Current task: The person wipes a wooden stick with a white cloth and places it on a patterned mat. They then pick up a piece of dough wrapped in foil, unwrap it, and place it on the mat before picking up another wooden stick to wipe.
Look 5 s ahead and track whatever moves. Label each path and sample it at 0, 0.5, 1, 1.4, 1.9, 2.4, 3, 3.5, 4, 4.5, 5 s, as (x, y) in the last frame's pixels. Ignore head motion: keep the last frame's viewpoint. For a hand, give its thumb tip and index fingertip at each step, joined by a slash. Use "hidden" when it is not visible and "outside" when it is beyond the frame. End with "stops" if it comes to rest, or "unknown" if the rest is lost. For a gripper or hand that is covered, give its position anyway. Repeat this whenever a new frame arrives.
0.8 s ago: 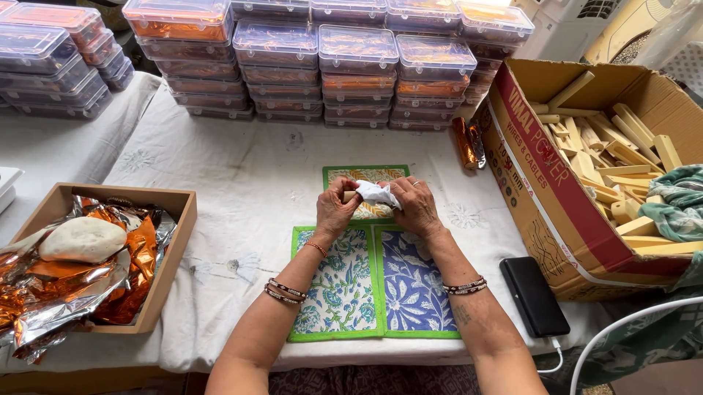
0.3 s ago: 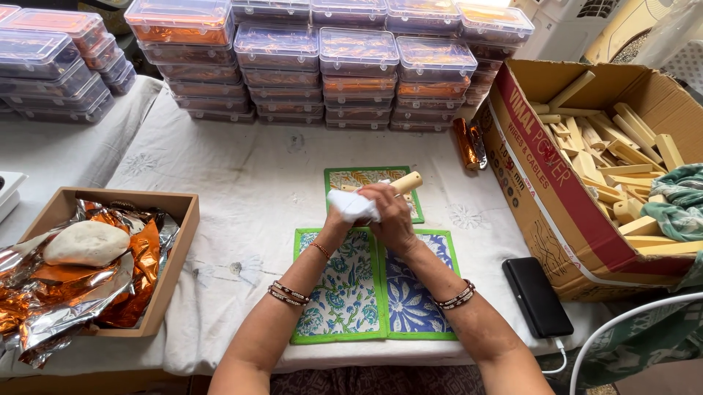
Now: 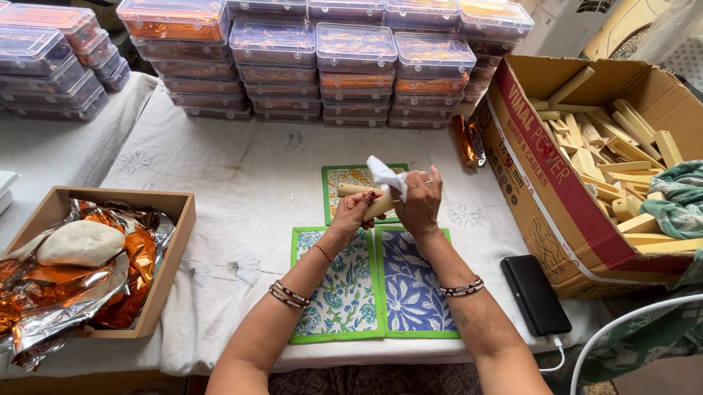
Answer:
white cloth: (388, 178) (381, 194) (403, 185) (405, 186) (403, 185) (381, 192) (370, 206) (412, 194) (440, 163) (447, 195) (447, 195)
pale wooden stick: (379, 205) (346, 164) (373, 214) (375, 219) (382, 217) stops
pale wooden stick: (357, 190) (357, 190) (393, 179) (391, 178) (383, 195) (407, 200) (404, 191) (387, 202) (393, 187) (369, 195) (394, 173)
left hand: (370, 192)/(382, 197) (320, 171)/(331, 171) (353, 189)/(350, 199) (354, 196)/(346, 177) (374, 207)/(363, 202) (381, 203)/(382, 219) (385, 215)/(378, 213) (372, 198)/(374, 213) (362, 187)/(367, 201) (345, 184)/(345, 193) (369, 227)/(364, 210)
right hand: (387, 185)/(400, 179) (387, 195)/(397, 180) (417, 203)/(415, 178) (417, 200)/(416, 180) (407, 192)/(408, 180) (379, 198)/(388, 195) (367, 206)/(377, 197) (407, 181)/(416, 179) (432, 173)/(445, 170) (383, 207)/(384, 180) (406, 190)/(409, 169)

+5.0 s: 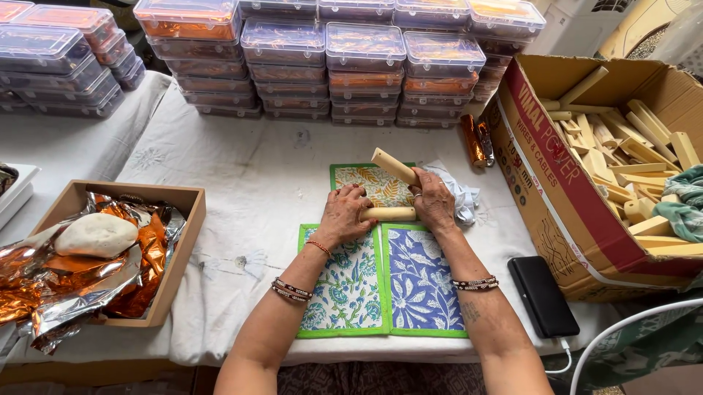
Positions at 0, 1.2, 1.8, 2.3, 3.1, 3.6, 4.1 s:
pale wooden stick: (386, 214) (368, 190) (379, 195) (380, 191) (382, 217) (374, 222) (372, 225)
pale wooden stick: (400, 170) (362, 179) (376, 192) (377, 188) (379, 193) (372, 192) (372, 193)
left hand: (374, 224)/(369, 207) (373, 194)/(370, 171) (365, 204)/(366, 184) (363, 198)/(366, 178) (374, 202)/(379, 191) (261, 233)/(256, 212) (87, 300)/(77, 294)
right hand: (412, 188)/(415, 167) (372, 205)/(373, 180) (401, 197)/(390, 182) (388, 200)/(386, 179) (385, 202)/(382, 183) stops

